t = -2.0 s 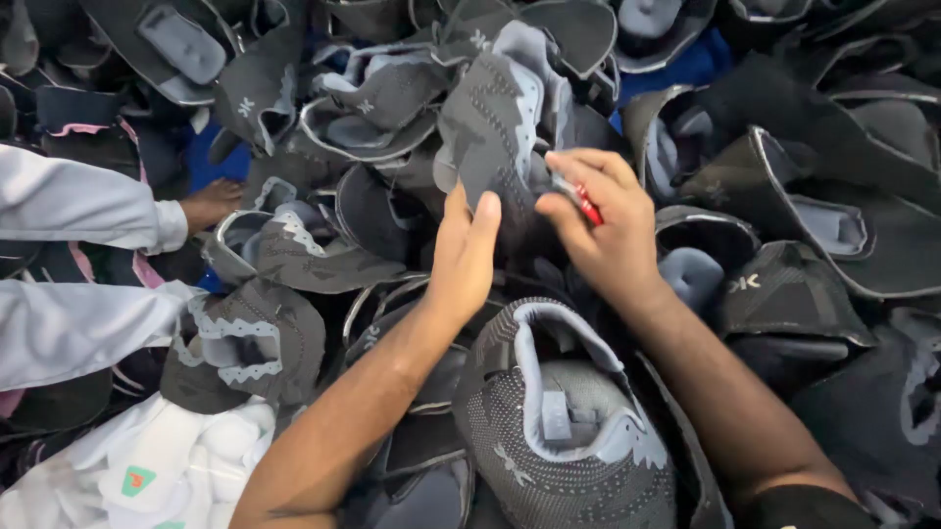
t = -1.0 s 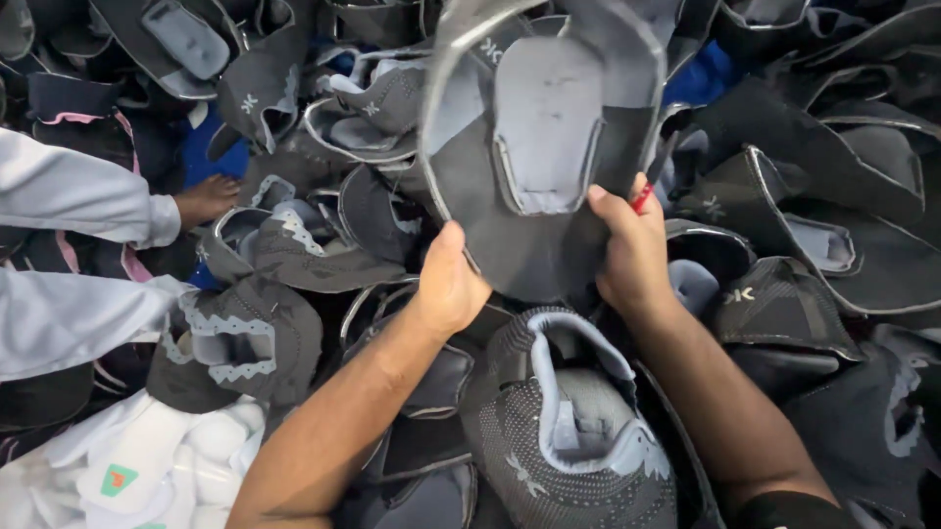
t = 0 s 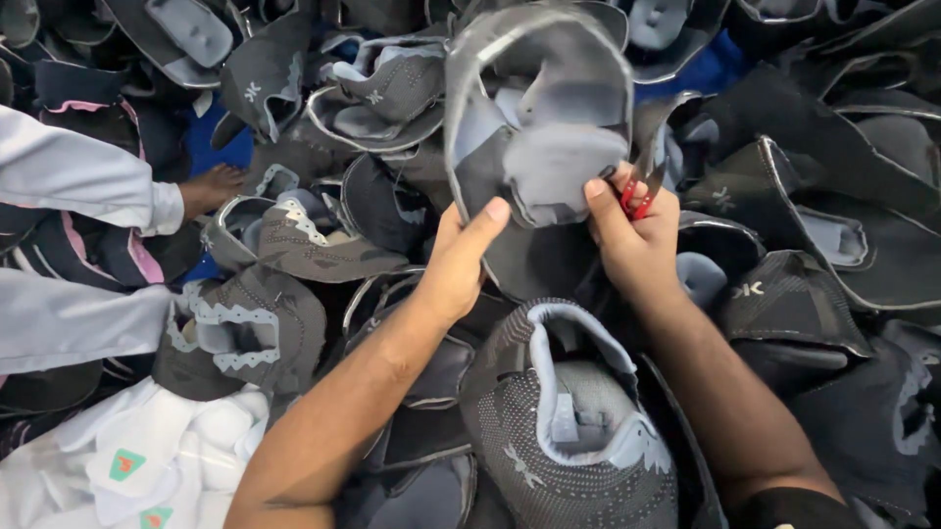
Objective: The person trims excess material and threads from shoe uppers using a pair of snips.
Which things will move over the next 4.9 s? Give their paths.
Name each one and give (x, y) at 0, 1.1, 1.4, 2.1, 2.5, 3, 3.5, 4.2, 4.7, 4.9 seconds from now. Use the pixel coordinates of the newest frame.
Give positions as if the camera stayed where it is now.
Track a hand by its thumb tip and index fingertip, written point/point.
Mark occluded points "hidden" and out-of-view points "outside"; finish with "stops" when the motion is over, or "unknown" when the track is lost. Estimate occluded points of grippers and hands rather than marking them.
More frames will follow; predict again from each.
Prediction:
red-handled thread snips: (641, 182) (554, 200) (531, 209) (539, 200) (644, 153) (625, 188) (618, 194) (717, 196) (717, 188) (700, 193)
dark gray knit shoe upper: (541, 154) (503, 141) (489, 130) (500, 130) (486, 132) (507, 139) (498, 132) (466, 83) hidden hidden
left hand: (498, 205)/(515, 182) (471, 186)/(468, 168) (467, 188)/(474, 174) (479, 196)/(484, 176) (468, 189)/(472, 169) (500, 191)/(471, 152) (492, 192)/(464, 157) (370, 60)/(372, 57) (583, 31)/outside outside
right hand: (593, 186)/(589, 195) (552, 210)/(566, 217) (524, 226)/(551, 218) (529, 220)/(559, 217) (641, 170)/(621, 173) (571, 190)/(567, 182) (574, 191)/(572, 184) (735, 202)/(671, 175) (698, 182)/(657, 179) (675, 183)/(644, 180)

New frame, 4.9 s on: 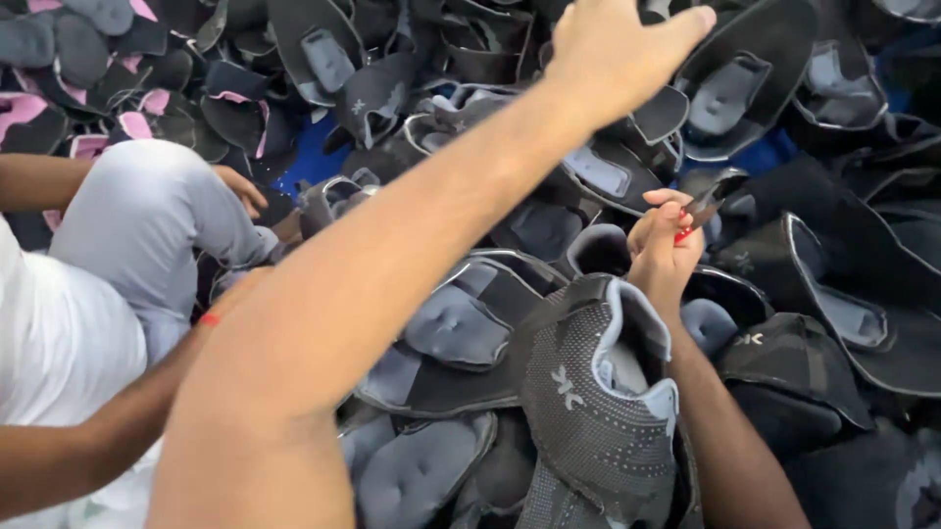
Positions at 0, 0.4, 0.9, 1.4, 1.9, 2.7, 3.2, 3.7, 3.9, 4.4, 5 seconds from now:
red-handled thread snips: (697, 215) (692, 218) (698, 228) (710, 209) (646, 195) (588, 258) (602, 187) (595, 198) (592, 204) (635, 194) (691, 182)
dark gray knit shoe upper: hidden hidden hidden (528, 84) (546, 145) (507, 163) (468, 145) (464, 131) (536, 138) (533, 175) (571, 131)
left hand: (705, 23)/outside (672, 97)/(640, 20) (566, 228)/(566, 179) outside/(497, 24) (466, 69)/(548, 91) (500, 160)/(510, 152) (524, 187)/(522, 170) (467, 169)/(495, 157) (521, 173)/(536, 163) (573, 245)/(586, 213) (537, 133)/(542, 121)
right hand: (676, 201)/(652, 198) (677, 204)/(654, 199) (690, 215)/(661, 197) (709, 192)/(672, 181) (618, 192)/(593, 186) (547, 244)/(569, 269) (589, 198)/(608, 193) (581, 211)/(601, 196) (575, 212)/(599, 194) (653, 212)/(648, 199) (673, 171)/(679, 168)

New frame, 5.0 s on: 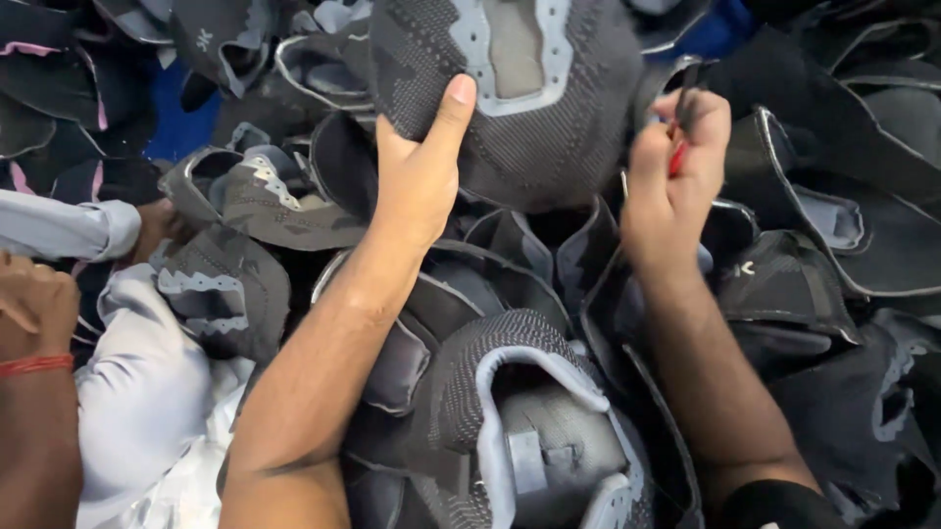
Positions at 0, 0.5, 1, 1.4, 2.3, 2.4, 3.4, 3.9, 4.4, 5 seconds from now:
red-handled thread snips: (681, 129) (580, 149) (605, 129) (565, 164) (562, 172) (558, 175) (732, 106) (764, 136) (726, 137) (770, 154)
dark gray knit shoe upper: (507, 73) (491, 105) (506, 114) (501, 115) (500, 132) (507, 138) (578, 118) (578, 118) (521, 84) (513, 89)
left hand: (461, 86)/(463, 61) (487, 107)/(486, 99) (486, 104)/(488, 91) (488, 106)/(492, 102) (491, 110)/(491, 105) (502, 119)/(501, 121) (508, 157)/(518, 114) (496, 180)/(506, 97) (437, 86)/(456, 57) (418, 83)/(444, 49)
right hand: (657, 118)/(661, 109) (562, 164)/(596, 159) (606, 146)/(611, 161) (546, 185)/(581, 168) (544, 191)/(579, 177) (542, 198)/(579, 182) (691, 126)/(661, 98) (681, 145)/(662, 97) (639, 126)/(681, 105) (692, 148)/(704, 181)

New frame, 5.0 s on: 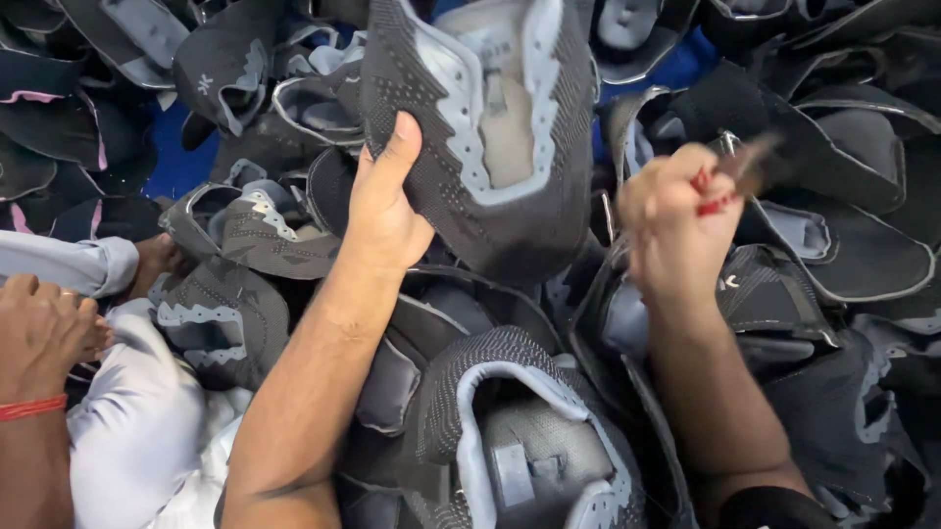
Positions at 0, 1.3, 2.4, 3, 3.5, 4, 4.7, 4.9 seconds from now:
red-handled thread snips: (728, 182) (616, 154) (585, 171) (607, 221) (643, 213) (627, 184) (612, 187) (612, 185)
dark gray knit shoe upper: (493, 125) (495, 124) (508, 145) (524, 172) (532, 163) (509, 147) (517, 166) (517, 166)
left hand: (404, 122)/(427, 90) (445, 129)/(454, 104) (457, 141)/(469, 118) (485, 180)/(500, 158) (481, 175)/(494, 151) (453, 155)/(467, 129) (462, 161)/(479, 135) (460, 161)/(482, 139)
right hand: (657, 178)/(671, 207) (603, 166)/(615, 163) (570, 192)/(590, 167) (592, 244)/(620, 203) (652, 230)/(659, 224) (603, 202)/(639, 175) (594, 206)/(628, 203) (592, 206)/(629, 204)

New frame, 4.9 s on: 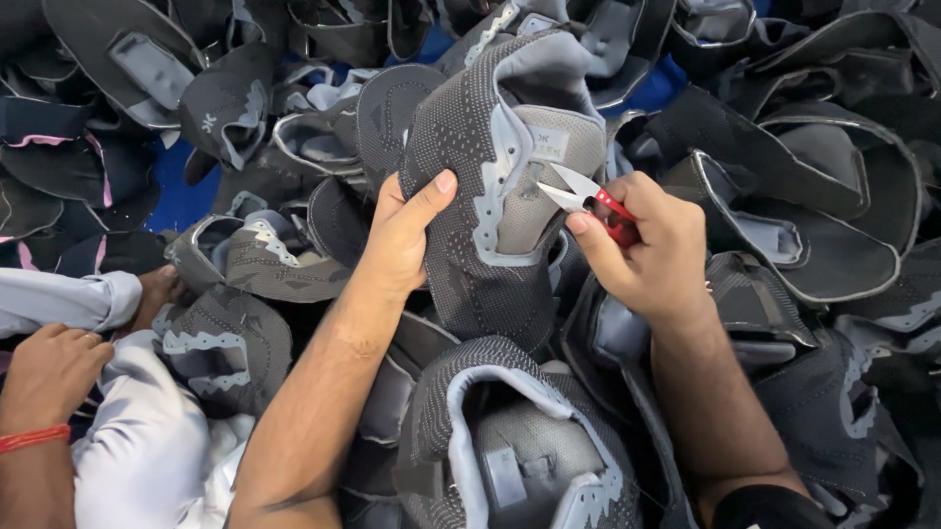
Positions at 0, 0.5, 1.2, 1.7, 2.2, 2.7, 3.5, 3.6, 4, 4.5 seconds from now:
red-handled thread snips: (588, 197) (589, 204) (585, 197) (631, 193) (575, 179) (615, 209) (653, 186) (674, 218) (555, 241) (550, 217)
dark gray knit shoe upper: (500, 184) (504, 181) (492, 168) (489, 170) (487, 170) (461, 139) (531, 140) (594, 130) (508, 136) (428, 137)
left hand: (447, 181)/(466, 159) (449, 179)/(468, 160) (428, 165)/(443, 143) (437, 165)/(454, 144) (446, 171)/(458, 148) (398, 149)/(417, 121) (450, 163)/(459, 157) (489, 188)/(457, 136) (443, 188)/(484, 187) (409, 140)/(415, 119)
right hand: (571, 217)/(605, 214) (573, 220)/(606, 210) (576, 216)/(596, 213) (617, 199)/(635, 198) (581, 196)/(588, 201) (566, 204)/(597, 213) (599, 185)/(626, 154) (605, 193)/(618, 162) (531, 236)/(494, 223) (568, 207)/(535, 204)

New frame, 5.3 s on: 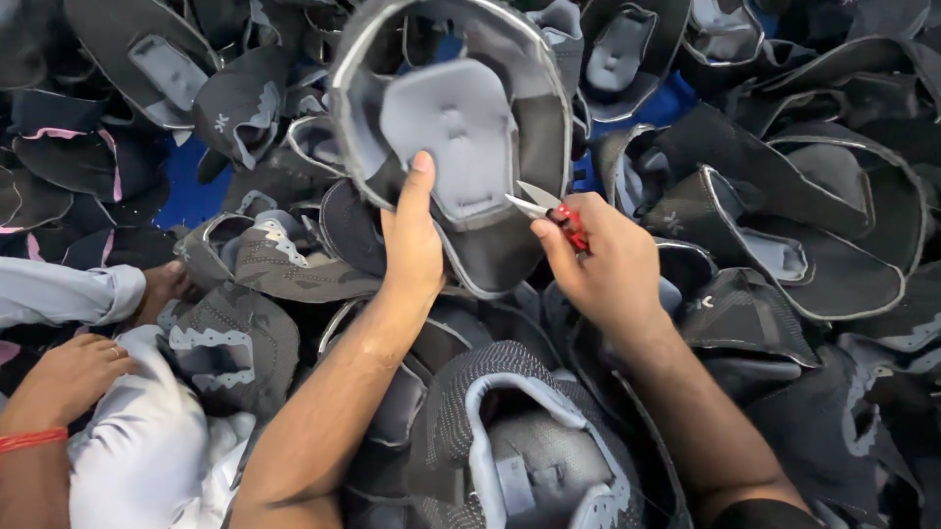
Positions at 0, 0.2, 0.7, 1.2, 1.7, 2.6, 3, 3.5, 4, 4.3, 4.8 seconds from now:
red-handled thread snips: (553, 215) (554, 222) (660, 443) (383, 406) (459, 351) (573, 269) (569, 271) (577, 272) (567, 280) (651, 247) (621, 256)
dark gray knit shoe upper: (453, 144) (451, 137) (397, 144) (466, 200) (388, 230) (498, 225) (515, 228) (517, 225) (537, 227) (531, 225) (570, 237)
dark gray knit shoe upper: (522, 447) (522, 447) (522, 447) (432, 470) (492, 435) stops
left hand: (423, 161)/(422, 130) (424, 166)/(420, 134) (356, 154)/(354, 112) (281, 190)/(333, 144) (387, 264)/(398, 225) (472, 223)/(468, 200) (479, 223)/(475, 198) (489, 228)/(472, 201) (495, 232)/(495, 205) (501, 234)/(484, 201) (538, 241)/(540, 241)
right hand: (535, 225)/(561, 217) (532, 232)/(560, 217) outside/(605, 482) (376, 473)/(387, 408) (485, 311)/(473, 285) (557, 285)/(582, 266) (560, 287)/(584, 282) (561, 289)/(591, 275) (556, 294)/(584, 291) (664, 263)/(642, 283) (595, 270)/(634, 264)

